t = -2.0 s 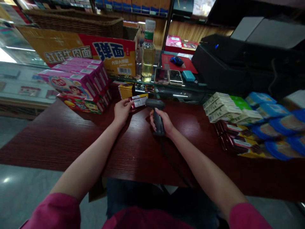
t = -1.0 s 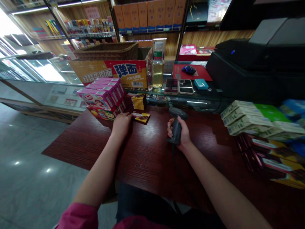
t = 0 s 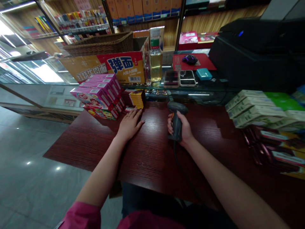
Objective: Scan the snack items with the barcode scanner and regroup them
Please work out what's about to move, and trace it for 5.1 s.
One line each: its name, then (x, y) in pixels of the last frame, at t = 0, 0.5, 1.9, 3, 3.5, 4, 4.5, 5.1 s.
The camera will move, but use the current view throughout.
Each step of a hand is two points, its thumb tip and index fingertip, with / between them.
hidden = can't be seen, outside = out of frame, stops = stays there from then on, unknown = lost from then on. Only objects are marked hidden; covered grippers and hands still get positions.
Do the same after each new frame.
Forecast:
black handheld barcode scanner: (177, 118) (264, 150) (179, 120) (183, 121) (182, 121) (182, 121) (186, 121) outside
maroon and yellow chocolate bar: (288, 159) (288, 159) (161, 105) (137, 118) (135, 113) (133, 111) (136, 111) (132, 109)
maroon and yellow chocolate bar: hidden hidden (280, 141) (280, 141) (280, 141) (280, 141) (280, 141) (228, 128)
left hand: (143, 121)/(142, 110) (214, 147)/(233, 137) (156, 106)/(158, 103) (125, 119)/(129, 114) (127, 118)/(131, 111) (139, 123)/(136, 112) (139, 121)/(137, 109) (244, 146)/(271, 139)
right hand: (177, 111)/(171, 116) (271, 143)/(245, 146) (176, 114)/(173, 121) (180, 115)/(175, 120) (179, 115)/(175, 120) (179, 115)/(174, 120) (184, 114)/(178, 119) outside/(283, 176)

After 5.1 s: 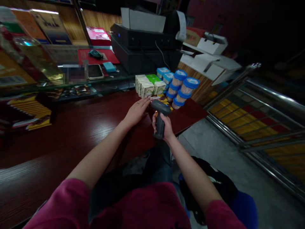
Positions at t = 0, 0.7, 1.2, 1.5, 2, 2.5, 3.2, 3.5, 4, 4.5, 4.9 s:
black handheld barcode scanner: (161, 116) (128, 111) (100, 110) (100, 110) (99, 109) (99, 110) (99, 111) (100, 109) (154, 106) (168, 112) (112, 113)
maroon and yellow chocolate bar: (127, 102) (105, 106) (83, 105) (83, 104) (43, 120) (40, 123) (36, 123) (33, 121) stops
maroon and yellow chocolate bar: hidden hidden hidden hidden hidden hidden hidden hidden hidden (151, 100) (84, 106)
left hand: (145, 110)/(152, 100) (94, 107)/(96, 105) (74, 106)/(78, 105) (72, 107)/(75, 104) (18, 131)/(26, 124) (14, 138)/(24, 125) (46, 132)/(42, 121) (46, 129)/(44, 117) (138, 113)/(144, 102) (136, 106)/(140, 102) (75, 107)/(79, 106)
right hand: (160, 113)/(155, 115) (125, 106)/(123, 113) (94, 105)/(95, 113) (95, 104)/(94, 112) (94, 104)/(94, 112) (94, 104)/(93, 112) (94, 104)/(93, 111) (95, 103)/(94, 110) (152, 103)/(149, 106) (167, 108)/(162, 111) (106, 108)/(108, 115)

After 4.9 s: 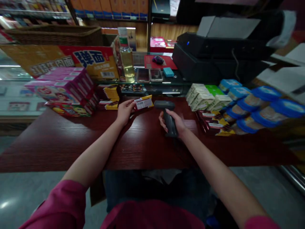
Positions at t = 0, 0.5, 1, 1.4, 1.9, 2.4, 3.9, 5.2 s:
black handheld barcode scanner: (167, 115) (150, 111) (157, 109) (154, 110) (154, 109) (154, 110) (192, 120) (161, 109)
maroon and yellow chocolate bar: (143, 102) (139, 103) (126, 97) (112, 104) (111, 105) (109, 104) (106, 103) (106, 103)
maroon and yellow chocolate bar: hidden hidden hidden hidden hidden hidden (158, 103) (136, 102)
left hand: (137, 101)/(138, 101) (132, 102)/(134, 101) (116, 99)/(117, 95) (101, 108)/(105, 103) (114, 112)/(117, 103) (113, 112)/(113, 103) (155, 103)/(155, 101) (125, 104)/(131, 99)
right hand: (166, 110)/(162, 116) (147, 106)/(146, 113) (155, 103)/(150, 110) (152, 105)/(149, 111) (152, 105)/(149, 111) (152, 105)/(149, 110) (193, 114)/(185, 119) (161, 103)/(156, 108)

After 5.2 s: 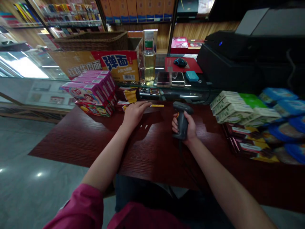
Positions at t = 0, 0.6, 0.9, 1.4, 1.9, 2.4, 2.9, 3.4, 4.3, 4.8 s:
black handheld barcode scanner: (183, 117) (181, 117) (181, 117) (185, 116) (269, 157) (291, 173) (183, 121) (174, 120) (181, 117) (181, 118)
maroon and yellow chocolate bar: (153, 106) (128, 105) (127, 103) (126, 101) (125, 104) (125, 104) (125, 104) (125, 104) hidden hidden
maroon and yellow chocolate bar: (253, 148) (253, 148) (253, 148) (253, 148) (251, 148) (250, 148) (160, 108) (159, 107) (130, 104) (127, 104)
left hand: (144, 108)/(150, 104) (123, 111)/(127, 101) (131, 113)/(133, 104) (135, 111)/(136, 100) (220, 146)/(244, 139) (211, 136)/(221, 135) (154, 108)/(154, 106) (153, 108)/(154, 105) (121, 106)/(125, 103) (128, 111)/(134, 101)
right hand: (184, 111)/(176, 116) (182, 111)/(175, 116) (181, 111)/(174, 116) (186, 109)/(178, 114) (276, 152)/(253, 150) (303, 166)/(275, 163) (181, 115)/(176, 121) (172, 115)/(169, 122) (181, 112)/(174, 117) (180, 112)/(173, 117)

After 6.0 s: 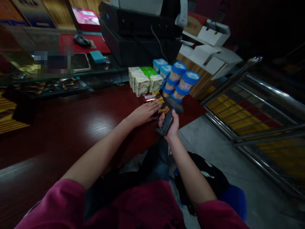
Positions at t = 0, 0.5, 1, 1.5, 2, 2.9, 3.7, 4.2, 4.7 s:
black handheld barcode scanner: (171, 113) (151, 114) (84, 106) (84, 109) (94, 103) (88, 103) (145, 104) (173, 110) (97, 110)
maroon and yellow chocolate bar: (160, 107) (124, 110) (67, 99) (73, 100) (11, 100) outside stops
maroon and yellow chocolate bar: hidden hidden (158, 109) (158, 109) (158, 109) (158, 109) (158, 109) (150, 109) (72, 102)
left hand: (154, 118)/(160, 107) (115, 109)/(119, 106) (55, 101)/(59, 98) (62, 105)/(63, 98) outside (6, 125)/(3, 113) (128, 124)/(131, 109) (143, 118)/(149, 110) (65, 107)/(67, 101)
right hand: (172, 107)/(164, 111) (151, 108)/(145, 113) (72, 101)/(78, 109) (74, 102)/(79, 111) (88, 96)/(87, 104) (83, 97)/(83, 106) (146, 100)/(140, 105) (177, 104)/(167, 109) (92, 103)/(93, 113)

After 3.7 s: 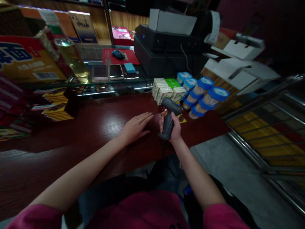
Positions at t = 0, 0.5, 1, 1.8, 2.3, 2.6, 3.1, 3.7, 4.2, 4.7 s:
black handheld barcode scanner: (169, 115) (195, 124) (127, 114) (117, 112) (117, 112) (117, 112) (117, 112) (117, 112) (151, 119) (189, 121)
maroon and yellow chocolate bar: (177, 119) (169, 119) (106, 105) (99, 104) (44, 107) (46, 110) (36, 109) (39, 108) (44, 107) hidden
left hand: (149, 131)/(153, 117) (163, 126)/(169, 120) (101, 108)/(102, 103) (94, 108)/(95, 103) (33, 114)/(41, 109) (34, 120)/(45, 108) (58, 120)/(58, 108) (53, 118)/(55, 108) (123, 126)/(130, 117) (163, 114)/(172, 109)
right hand: (171, 112)/(163, 115) (201, 119)/(189, 122) (125, 109)/(122, 116) (113, 107)/(112, 113) (114, 107)/(112, 113) (113, 107)/(112, 113) (113, 107)/(112, 114) (114, 107)/(113, 113) (150, 114)/(146, 118) (194, 115)/(184, 118)

